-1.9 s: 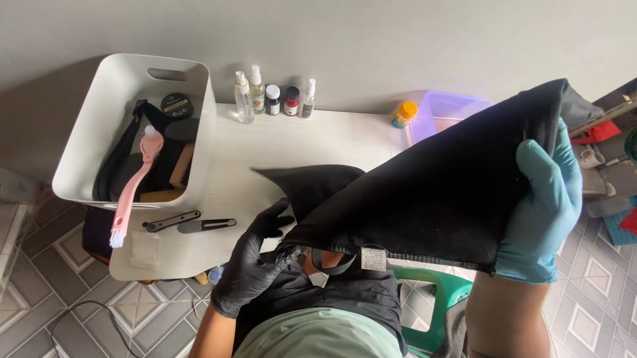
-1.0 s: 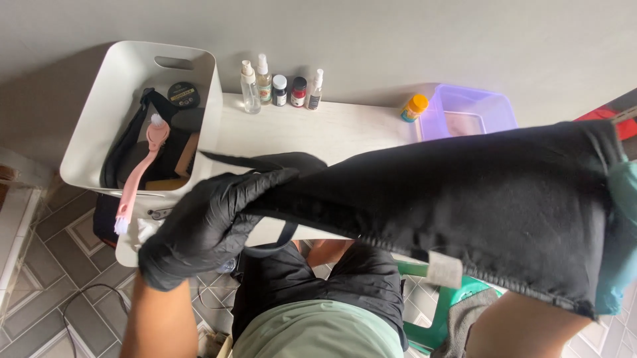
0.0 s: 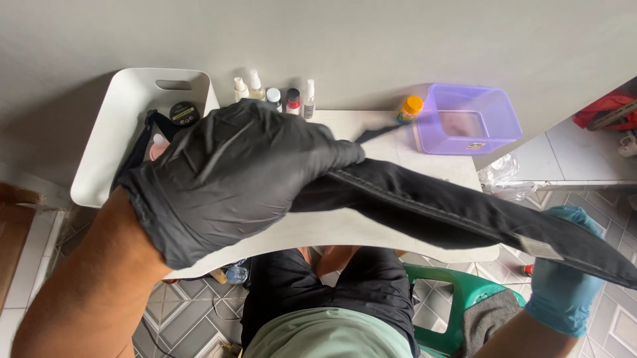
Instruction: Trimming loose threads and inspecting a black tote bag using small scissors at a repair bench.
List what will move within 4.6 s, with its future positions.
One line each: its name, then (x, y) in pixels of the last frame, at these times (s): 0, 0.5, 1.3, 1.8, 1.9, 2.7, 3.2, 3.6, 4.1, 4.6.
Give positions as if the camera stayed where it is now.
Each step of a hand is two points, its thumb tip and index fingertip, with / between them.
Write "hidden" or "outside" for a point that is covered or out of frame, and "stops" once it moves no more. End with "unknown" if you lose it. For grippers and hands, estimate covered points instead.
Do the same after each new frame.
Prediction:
black tote bag: (418, 207) (398, 185) (346, 187) (342, 182) stops
left hand: (297, 146)/(379, 141) (258, 144)/(324, 138) (286, 246)/(308, 231) (299, 261)/(311, 221) (304, 244)/(310, 221) (286, 228)/(278, 207) (332, 230)/(325, 213) (345, 229)/(332, 212) (345, 231)/(333, 217) (315, 229)/(304, 187)
right hand: (541, 227)/(540, 208) (513, 196)/(508, 182) (429, 207)/(434, 191) (416, 204)/(424, 183) (400, 204)/(405, 183) (372, 212)/(372, 195) stops

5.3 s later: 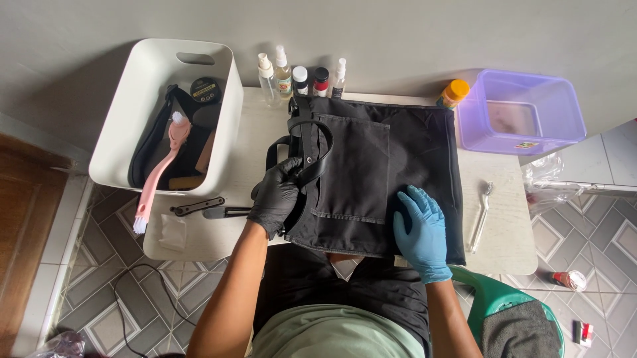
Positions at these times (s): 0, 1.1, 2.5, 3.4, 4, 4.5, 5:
black tote bag: (376, 179) (398, 178) (374, 178) stops
left hand: (301, 170)/(301, 160) (370, 199)/(365, 179) (287, 195)/(287, 168) (279, 192)/(270, 173) (224, 235)/(224, 219) (198, 232)/(201, 218) (209, 232)/(204, 216)

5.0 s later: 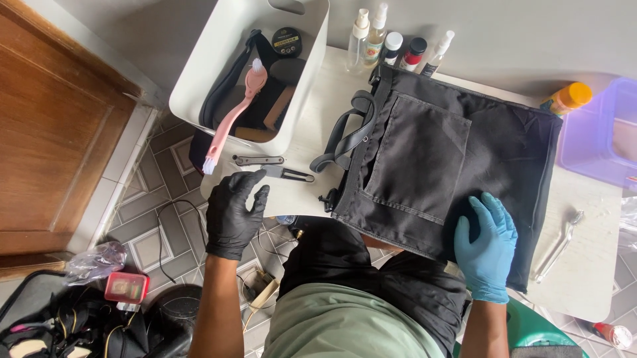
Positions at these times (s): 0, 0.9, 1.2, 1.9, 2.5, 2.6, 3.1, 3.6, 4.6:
small black thread snips: (292, 174) (292, 174) (292, 174) (300, 200) (372, 280) (400, 279) (446, 288) (462, 314) (485, 328)
gray snips blade cap: (272, 171) (272, 171) (271, 183) (269, 211) (334, 270) (317, 235) (294, 187) (285, 186) (285, 186)
left hand: (267, 188)/(266, 171) (263, 183)/(259, 170) (290, 194)/(291, 173) (292, 208)/(295, 197) (342, 275)/(353, 268) (321, 244)/(331, 239) (303, 185)/(307, 184) (399, 253)/(407, 247) (459, 250)/(464, 248)
right hand: (462, 212)/(474, 196) (467, 219)/(474, 200) (461, 217)/(471, 198) (499, 270)/(486, 261) (386, 293)/(378, 287) (402, 287)/(389, 279) (452, 301)/(436, 283) (459, 325)/(456, 303) (472, 331)/(475, 313)

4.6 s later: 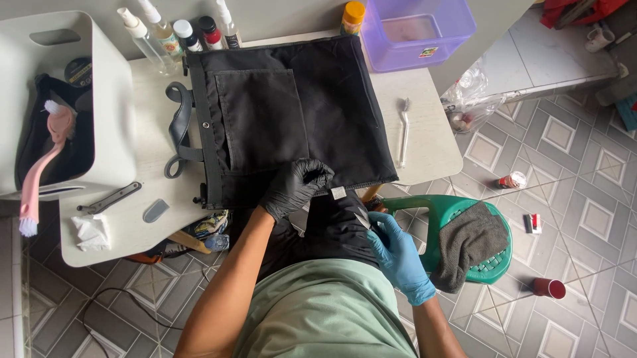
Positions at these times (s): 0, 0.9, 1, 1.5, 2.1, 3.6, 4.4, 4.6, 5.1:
small black thread snips: (370, 225) (348, 200) (347, 199) (372, 193) (378, 198) (369, 197) (360, 201) stops
left hand: (330, 178)/(333, 174) (326, 179)/(329, 174) (326, 177)/(329, 173) (307, 218)/(330, 215) (333, 185)/(335, 183) (340, 185)/(335, 176) (333, 173)/(333, 173) stops
right hand: (366, 233)/(367, 219) (346, 205)/(346, 191) (344, 207)/(344, 192) (368, 200)/(372, 186) (374, 205)/(377, 191) (363, 204)/(368, 189) (350, 205)/(358, 194) (348, 205)/(355, 193) (349, 199)/(356, 188)

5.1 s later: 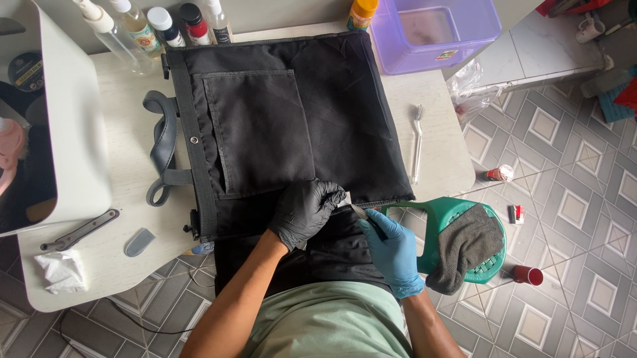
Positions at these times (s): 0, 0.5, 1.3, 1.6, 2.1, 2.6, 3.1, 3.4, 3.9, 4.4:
small black thread snips: (367, 219) (371, 217) (425, 219) (420, 213) (415, 209) (413, 207) (412, 205) (414, 208) (419, 210) (427, 212)
left hand: (343, 194)/(340, 194) (342, 195)/(341, 196) (404, 205)/(407, 189) (406, 192)/(402, 194) (403, 190)/(403, 189) (405, 190)/(407, 189) (408, 190)/(408, 190) (402, 191)/(402, 189) (406, 193)/(414, 189) (413, 197)/(411, 193)
right hand: (360, 220)/(367, 208) (365, 222)/(371, 210) (418, 221)/(423, 215) (412, 216)/(419, 210) (406, 210)/(414, 200) (405, 210)/(414, 199) (404, 207)/(414, 197) (409, 210)/(416, 200) (411, 213)/(421, 203) (421, 213)/(429, 205)

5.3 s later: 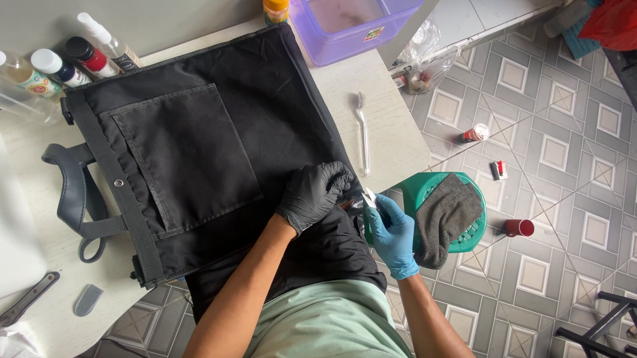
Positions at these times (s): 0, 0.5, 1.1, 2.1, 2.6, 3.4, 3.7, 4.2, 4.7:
black tote bag: (213, 155) (213, 155) (213, 155) (213, 155) (213, 155) (227, 155) (234, 152) (238, 146) (242, 144)
small black thread snips: (374, 205) (371, 204) (381, 208) (373, 206) (377, 206) (358, 167) (326, 112) (306, 106) (309, 106)
left hand: (345, 179)/(347, 178) (348, 180)/(347, 180) (346, 182)/(346, 184) (355, 199)/(348, 189) (354, 200)/(348, 188) (221, 215)/(199, 187) (219, 216)/(191, 184) (220, 213)/(194, 180) (222, 213)/(195, 180)
right hand: (366, 210)/(375, 197) (364, 210)/(372, 197) (372, 210)/(380, 199) (367, 212)/(376, 199) (371, 211)/(379, 200) (365, 176)/(353, 161) (307, 118)/(322, 93) (301, 115)/(309, 94) (304, 113)/(311, 92)

